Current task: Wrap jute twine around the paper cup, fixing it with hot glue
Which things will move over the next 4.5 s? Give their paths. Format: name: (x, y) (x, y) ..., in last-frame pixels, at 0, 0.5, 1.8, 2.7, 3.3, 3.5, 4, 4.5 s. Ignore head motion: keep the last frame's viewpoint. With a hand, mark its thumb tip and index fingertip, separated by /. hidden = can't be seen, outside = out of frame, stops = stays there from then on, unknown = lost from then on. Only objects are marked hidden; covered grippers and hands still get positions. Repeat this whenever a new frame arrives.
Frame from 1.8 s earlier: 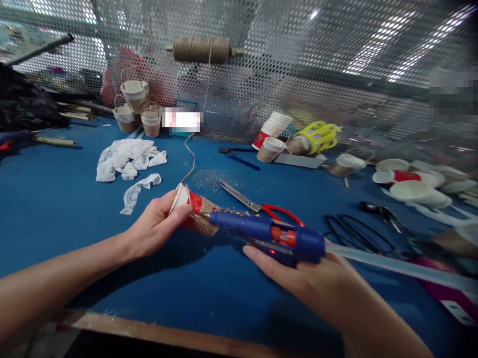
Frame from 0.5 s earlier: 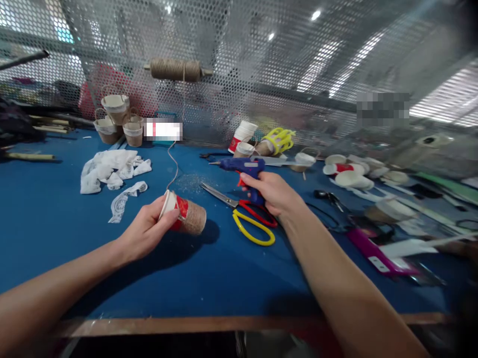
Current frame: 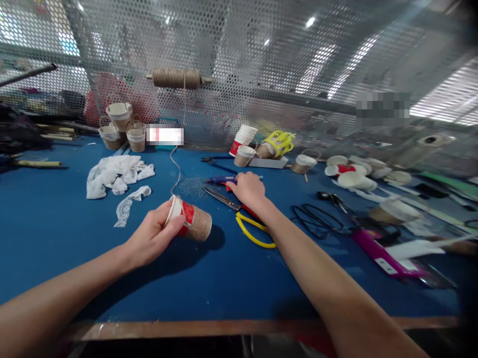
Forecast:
red and white paper cup wrapped in twine: (190, 220) (202, 240) (202, 243) (199, 240) (187, 214) (188, 216) (197, 239) (196, 234)
jute twine strand: (178, 169) (186, 188) (205, 190) (193, 192) (182, 176) (182, 176) (194, 193) (203, 192)
left hand: (183, 215)/(189, 227) (194, 242)/(192, 260) (191, 235)/(194, 259) (187, 237)/(185, 259) (184, 209)/(193, 210) (188, 218)/(194, 221) (195, 244)/(195, 251) (192, 237)/(194, 242)
right hand: (220, 180)/(220, 184) (189, 201)/(189, 205) (206, 200)/(207, 210) (196, 208)/(197, 219) (195, 222)/(196, 199) (196, 221)/(194, 204) (196, 215)/(196, 215) (201, 207)/(202, 210)

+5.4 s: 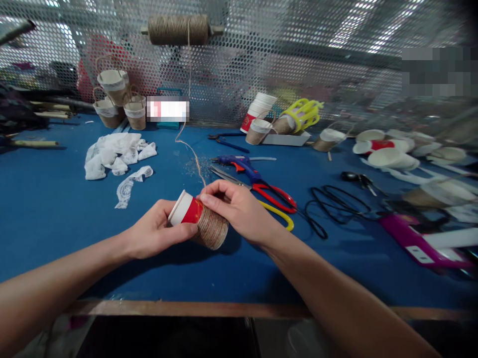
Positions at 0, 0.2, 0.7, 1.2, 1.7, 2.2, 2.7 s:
jute twine strand: (200, 172) (200, 172) (199, 173) (203, 170) (204, 170) (184, 164) (187, 164)
right hand: (201, 195)/(202, 200) (202, 196)/(203, 201) (200, 197)/(201, 200) (202, 194)/(203, 199) (203, 199)/(203, 201) (190, 190)/(191, 190) (223, 159)/(225, 165)

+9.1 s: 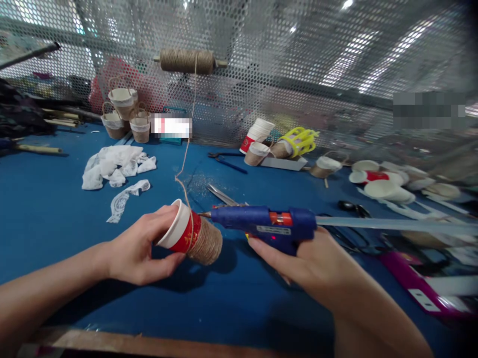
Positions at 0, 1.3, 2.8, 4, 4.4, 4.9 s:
red and white paper cup wrapped in twine: (193, 234) (192, 230) (195, 236) (199, 252) stops
blue hot glue gun: (269, 224) (276, 227) (249, 189) stops
jute twine strand: (179, 177) (179, 177) (183, 175) (225, 179) (214, 184) (212, 186)
left hand: (181, 250)/(186, 245) (179, 248)/(187, 240) (184, 254)/(186, 245) (190, 268)/(192, 254) (185, 273)/(195, 255) (182, 270)/(194, 255)
right hand: (257, 231)/(253, 245) (258, 240)/(259, 250) (184, 187)/(183, 197) (218, 197)/(218, 205) (210, 203)/(211, 211) (206, 205)/(207, 215)

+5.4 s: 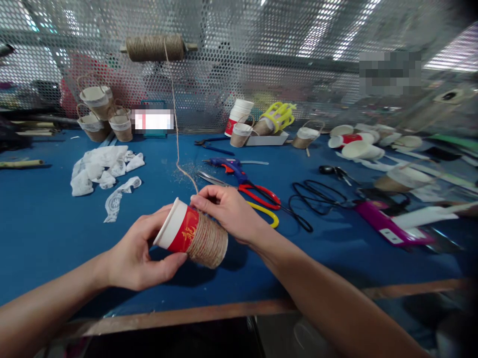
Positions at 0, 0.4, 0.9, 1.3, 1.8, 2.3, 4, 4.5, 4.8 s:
red and white paper cup wrapped in twine: (193, 234) (192, 232) (179, 186) (170, 191) (177, 198) (177, 197) (171, 196) (169, 196) (167, 191)
scissors with red and yellow handles: (250, 196) (250, 196) (250, 196) (250, 196) (250, 196) (250, 196) (250, 196) (235, 196) (236, 189)
jute twine strand: (189, 177) (183, 178) (166, 143) (166, 143) (186, 159) (185, 161) (166, 148) stops
left hand: (180, 253)/(189, 242) (178, 250)/(185, 239) (166, 202)/(160, 173) (183, 205)/(190, 192) (185, 209)/(193, 198) (188, 209)/(192, 196) (180, 204)/(179, 193) (179, 202)/(177, 193) (179, 198)/(175, 191)
right hand: (189, 198)/(196, 208) (188, 196)/(190, 208) (195, 187)/(187, 192) (182, 200)/(184, 187) (193, 186)/(198, 194) (195, 185)/(201, 197) unknown

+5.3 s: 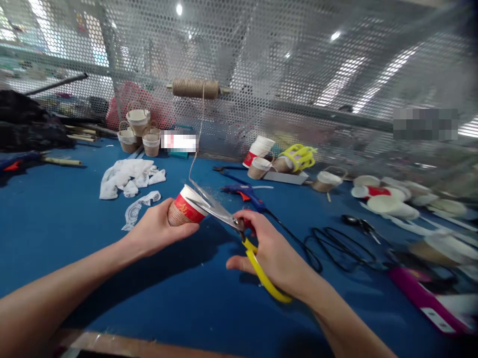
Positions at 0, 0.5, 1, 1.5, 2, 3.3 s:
red and white paper cup wrapped in twine: (187, 209) (189, 217) (188, 215) (188, 215) (188, 219) (185, 211)
left hand: (197, 225)/(186, 215) (200, 234)/(186, 221) (198, 233)/(185, 219) (198, 232)/(182, 221) (190, 223)/(196, 227) (203, 229)/(191, 219)
right hand: (224, 259)/(232, 224) (223, 254)/(233, 234) (223, 254)/(232, 237) (224, 254)/(232, 239) (226, 252)/(235, 236) (227, 251)/(237, 240)

